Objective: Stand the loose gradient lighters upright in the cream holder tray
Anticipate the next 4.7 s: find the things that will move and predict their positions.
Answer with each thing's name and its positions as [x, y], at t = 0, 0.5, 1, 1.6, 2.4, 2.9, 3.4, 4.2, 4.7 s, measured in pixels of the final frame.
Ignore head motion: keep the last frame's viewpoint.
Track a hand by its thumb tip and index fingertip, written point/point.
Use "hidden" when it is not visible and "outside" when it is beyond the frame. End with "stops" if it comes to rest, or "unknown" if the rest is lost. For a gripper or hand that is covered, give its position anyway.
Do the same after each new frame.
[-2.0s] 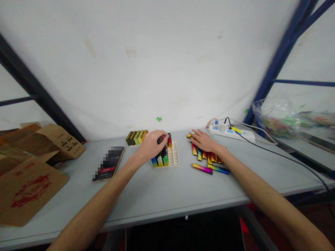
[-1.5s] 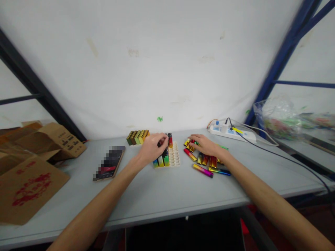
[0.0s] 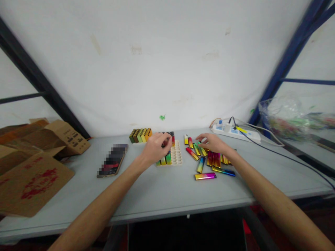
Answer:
green-gold gradient lighter: [197, 149] [192, 141] [179, 140] [167, 139] [165, 138] [164, 135] [174, 136] [173, 142] [172, 142]
left hand: [170, 139]/[171, 141] [190, 152]/[184, 142] [180, 144]/[181, 139] [176, 136]/[169, 146] [173, 135]/[167, 144] [171, 134]/[165, 133] [179, 129]/[177, 130] [177, 140]/[176, 140] [173, 137]/[174, 138]
right hand: [199, 144]/[197, 141] [193, 136]/[192, 134] [194, 135]/[189, 135] [191, 143]/[190, 146] [190, 145]/[190, 148] [189, 146]/[189, 149] [189, 146]/[191, 150] [191, 148]/[192, 152] [192, 146]/[188, 139]

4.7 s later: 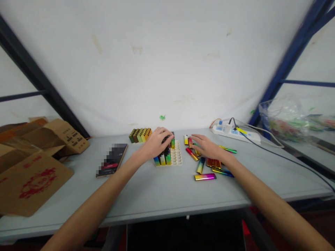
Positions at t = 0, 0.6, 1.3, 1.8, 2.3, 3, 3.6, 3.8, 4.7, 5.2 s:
red-gold gradient lighter: [190, 142] [193, 142] [178, 143] [162, 132] [159, 138] [167, 132] [174, 144] stops
silver-gold gradient lighter: [186, 140] [186, 140] [186, 140] [186, 140] [186, 140] [186, 140] [186, 140] [186, 140] [192, 140] [193, 138]
left hand: [173, 137]/[174, 138] [170, 139]/[171, 141] [180, 141]/[178, 142] [169, 131]/[170, 133] [164, 129]/[161, 143] [173, 132]/[174, 133] [174, 143]/[178, 140] [175, 142]/[176, 140] [174, 143]/[176, 144] [176, 141]/[176, 142]
right hand: [192, 146]/[188, 139] [196, 142]/[196, 138] [181, 150]/[179, 145] [188, 143]/[187, 145] [187, 144]/[189, 149] [187, 146]/[188, 150] [190, 143]/[191, 147] [191, 144]/[189, 145] [196, 143]/[192, 139] [196, 141]/[193, 135]

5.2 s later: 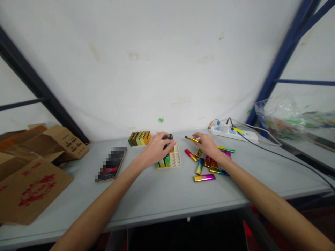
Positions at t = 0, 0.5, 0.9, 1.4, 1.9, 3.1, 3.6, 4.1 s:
silver-gold gradient lighter: [192, 139] [179, 143] [165, 136] [163, 138] hidden [170, 143] [172, 150] [172, 151]
left hand: [174, 143]/[175, 144] [178, 140]/[178, 139] [166, 130]/[168, 137] [169, 134]/[159, 146] unknown
right hand: [195, 142]/[192, 137] [182, 150]/[181, 143] [187, 142]/[185, 142] [186, 145]/[185, 146] [186, 146]/[184, 147] [185, 148]/[184, 150] [185, 149]/[184, 151] [187, 147]/[186, 149]

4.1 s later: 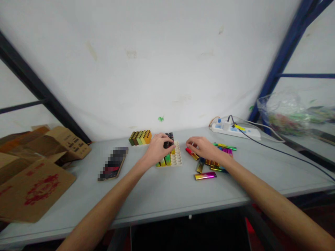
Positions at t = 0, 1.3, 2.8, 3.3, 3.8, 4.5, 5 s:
red-gold gradient lighter: [192, 153] [183, 148] [163, 136] [168, 139] [171, 147] [172, 151] [172, 151]
left hand: [175, 146]/[174, 144] [181, 144]/[179, 143] [169, 134]/[164, 144] [175, 139]/[172, 139] [175, 143]/[176, 139] [174, 149]/[176, 147] [174, 146]/[176, 146]
right hand: [187, 145]/[187, 148] [181, 153]/[181, 150] [187, 148]/[186, 150] [186, 149]/[186, 151] [186, 150]/[187, 153] [187, 148]/[188, 151] [203, 147]/[195, 146]

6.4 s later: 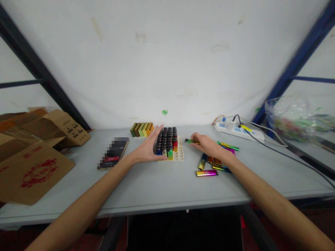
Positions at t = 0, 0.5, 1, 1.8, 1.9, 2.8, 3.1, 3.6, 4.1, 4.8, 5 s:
green-gold gradient lighter: [191, 141] [193, 138] [197, 140] [180, 148] [179, 148] [176, 147] stops
green-gold gradient lighter: hidden hidden hidden [214, 144] [214, 144] [213, 144] [213, 144] [204, 137] [198, 135] [201, 136] [198, 135]
right hand: [190, 145]/[190, 142] [193, 134]/[192, 141] [194, 136]/[199, 144] [182, 144]/[182, 144] [180, 145]/[181, 145] [196, 144]/[193, 144] [214, 146]/[212, 144] [204, 138]/[204, 136] [195, 134]/[192, 136] [195, 135]/[200, 142] [192, 136]/[194, 140]

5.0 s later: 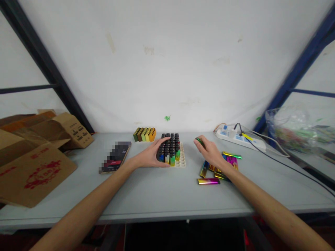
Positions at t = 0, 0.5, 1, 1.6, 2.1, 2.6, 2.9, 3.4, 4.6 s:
green-gold gradient lighter: [200, 142] [180, 156] stops
magenta-gold gradient lighter: [212, 163] [212, 163] [212, 163] [212, 163] [205, 161] [200, 147] [201, 143] [198, 144] [179, 160]
right hand: [194, 142]/[196, 146] [184, 153]/[185, 158] [178, 159]/[181, 159] [209, 150]/[213, 152] [199, 156]/[200, 153] [197, 141]/[195, 144] [199, 136]/[201, 148] [197, 138]/[197, 149] [181, 158]/[182, 159]

